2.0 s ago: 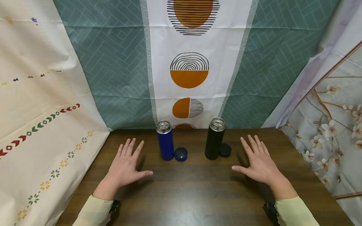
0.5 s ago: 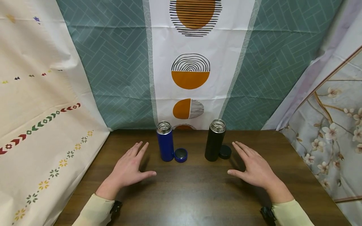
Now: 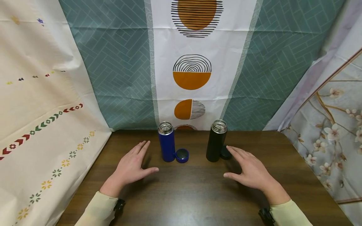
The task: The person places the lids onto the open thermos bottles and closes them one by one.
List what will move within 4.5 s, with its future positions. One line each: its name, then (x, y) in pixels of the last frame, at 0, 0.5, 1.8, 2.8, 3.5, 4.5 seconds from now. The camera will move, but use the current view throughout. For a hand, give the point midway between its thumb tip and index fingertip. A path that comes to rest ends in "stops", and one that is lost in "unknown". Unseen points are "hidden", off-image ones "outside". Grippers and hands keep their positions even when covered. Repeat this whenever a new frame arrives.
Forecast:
left hand: (151, 155) (154, 153) (158, 147) (161, 141) (164, 140) (167, 138)
right hand: (224, 161) (217, 163) (198, 168) (184, 162) (180, 157) (176, 154)

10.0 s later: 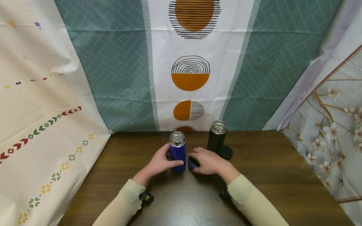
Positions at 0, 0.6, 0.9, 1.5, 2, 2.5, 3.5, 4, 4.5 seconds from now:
blue thermos bottle: (178, 154) (182, 158) (184, 160) (187, 164) (188, 166) stops
blue thermos lid with black top: (193, 163) (198, 164) (200, 165) (205, 164) (207, 162) (207, 155) (207, 146) (207, 142) (205, 140)
left hand: (179, 152) (183, 157) (185, 159) (187, 163) (189, 165) stops
right hand: (189, 164) (194, 165) (196, 166) (200, 165) (202, 163) (202, 156) (201, 147) (201, 143) (198, 142)

